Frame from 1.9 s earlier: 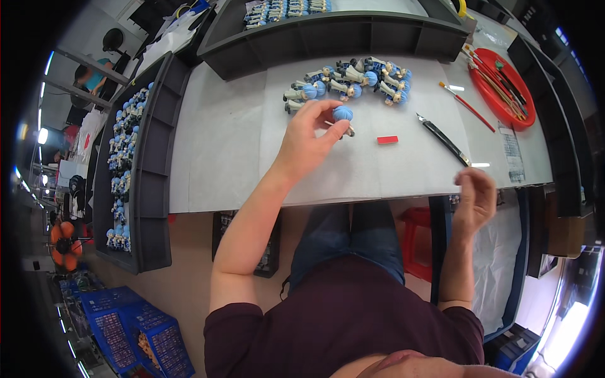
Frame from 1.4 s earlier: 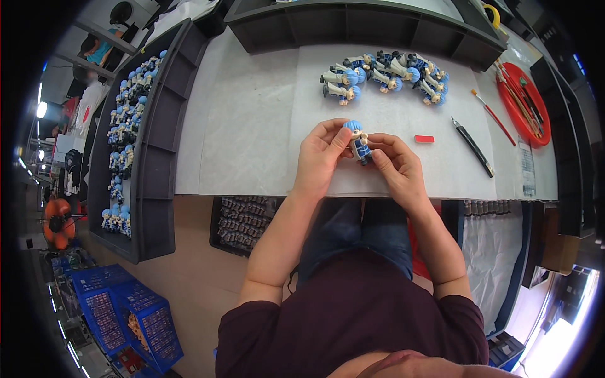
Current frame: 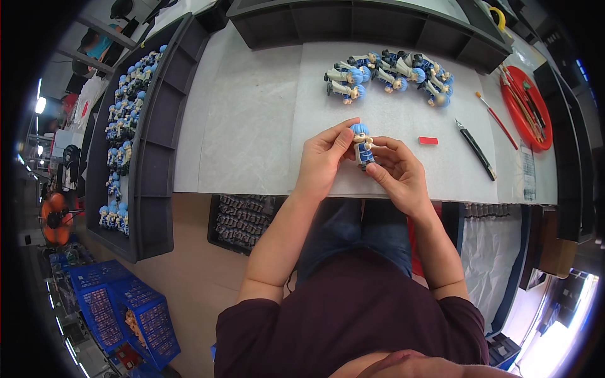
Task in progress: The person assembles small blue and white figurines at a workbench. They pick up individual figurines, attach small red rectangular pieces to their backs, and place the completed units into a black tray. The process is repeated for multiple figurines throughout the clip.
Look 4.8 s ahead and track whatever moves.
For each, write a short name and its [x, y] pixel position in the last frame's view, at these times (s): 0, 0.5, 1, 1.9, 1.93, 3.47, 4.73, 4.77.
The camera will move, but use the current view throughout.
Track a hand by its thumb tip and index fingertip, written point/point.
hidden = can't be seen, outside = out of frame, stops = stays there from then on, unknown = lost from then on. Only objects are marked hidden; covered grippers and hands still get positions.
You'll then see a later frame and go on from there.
left hand: [349, 129]/[358, 120] [349, 131]/[360, 122] [363, 145]/[367, 126] [363, 147]/[366, 128] [361, 144]/[365, 125] [360, 143]/[358, 127] [366, 151]/[368, 145] [367, 151]/[368, 145]

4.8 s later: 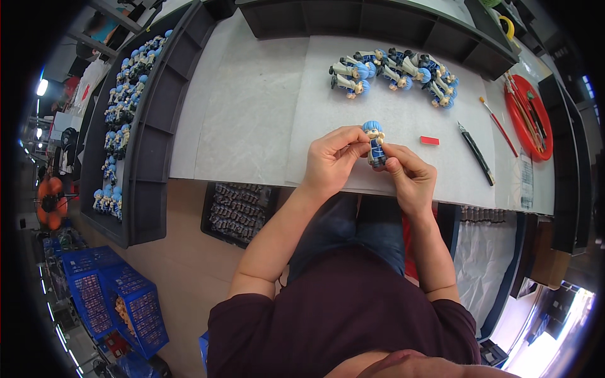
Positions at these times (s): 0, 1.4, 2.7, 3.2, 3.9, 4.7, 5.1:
blue-haired figurine: [375, 144] [369, 145] [540, 216] [507, 223] hidden hidden hidden
left hand: [368, 146]/[370, 140] [354, 129]/[363, 120] [340, 136]/[343, 115] [336, 137]/[340, 122] [338, 137]/[342, 123] unknown
right hand: [386, 159]/[381, 144] [376, 165]/[385, 141] [533, 222]/[540, 224] [506, 224]/[510, 221] [470, 227]/[469, 221] [483, 221]/[488, 211] [493, 216]/[498, 211]

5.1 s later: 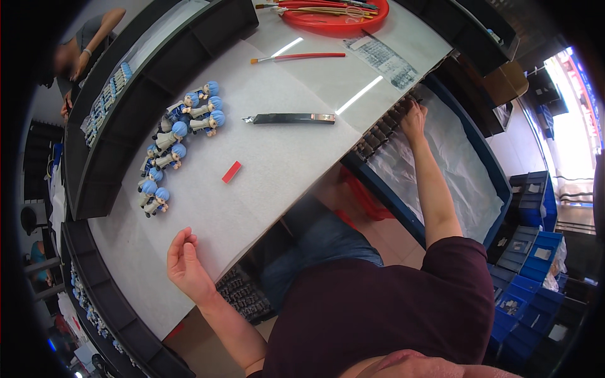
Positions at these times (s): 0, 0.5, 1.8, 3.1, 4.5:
blue-haired figurine: [157, 201] [157, 201] [197, 224] [200, 222] [428, 91]
left hand: [188, 243]/[182, 231] [214, 236]/[206, 223] [173, 239]/[173, 223] [187, 244]/[175, 228] [195, 248]/[186, 234]
right hand: [403, 110]/[404, 101] [407, 96]/[419, 85] [208, 243]/[195, 222] [213, 236]/[195, 213] [431, 92]/[436, 90]

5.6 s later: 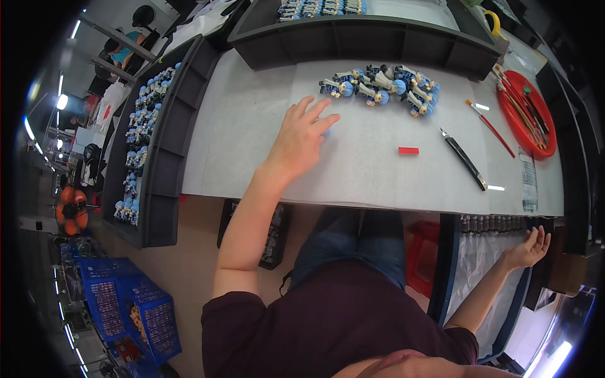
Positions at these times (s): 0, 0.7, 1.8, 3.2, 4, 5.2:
blue-haired figurine: [324, 132] [338, 151] [351, 153] [138, 184] [140, 186] [130, 180]
left hand: [321, 134]/[334, 119] [323, 140]/[336, 130] [352, 168]/[346, 133] [144, 192]/[139, 185] [143, 189]/[133, 182] [126, 180]/[121, 168]
right hand: [535, 230]/[545, 232] [353, 166]/[352, 155] [355, 180]/[363, 153] [380, 169]/[386, 154] [385, 168]/[388, 153] [372, 172]/[373, 158]

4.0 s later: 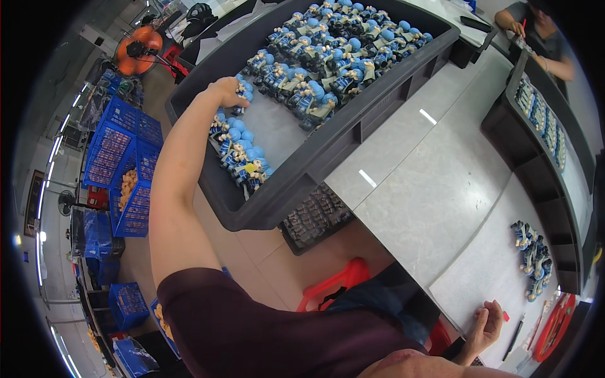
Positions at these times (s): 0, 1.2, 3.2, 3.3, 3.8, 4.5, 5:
blue-haired figurine: [521, 236] [521, 236] [483, 285] [482, 284] [486, 282] stops
small red rectangular block: [506, 316] [506, 316] [506, 316] [506, 316] [505, 310] [499, 306] [494, 307]
left hand: [244, 107]/[235, 87] [232, 83]/[236, 64] [493, 283]/[499, 275] [493, 283]/[497, 272] [490, 293]/[498, 278] [487, 299]/[490, 286] [484, 308]/[493, 289]
right hand: [486, 311]/[494, 301] [479, 309]/[487, 300] [479, 310]/[492, 293] [483, 311]/[490, 294] [502, 320]/[514, 312] [502, 316]/[502, 299] [499, 313]/[503, 304]

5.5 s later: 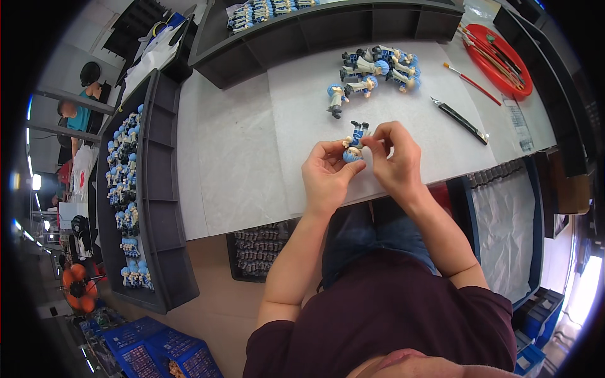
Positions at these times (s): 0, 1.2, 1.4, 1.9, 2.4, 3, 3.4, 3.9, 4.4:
small red rectangular block: [365, 140] [389, 137] [380, 144] [363, 149] [360, 147] [362, 143] [360, 144] [392, 121] [365, 144]
right hand: [373, 136]/[379, 131] [392, 135]/[396, 135] [384, 144]/[387, 135] [365, 150]/[365, 141] [361, 147]/[375, 136] [365, 140]/[388, 129] [364, 146]/[389, 133] [394, 121]/[410, 116] [366, 141]/[390, 131]

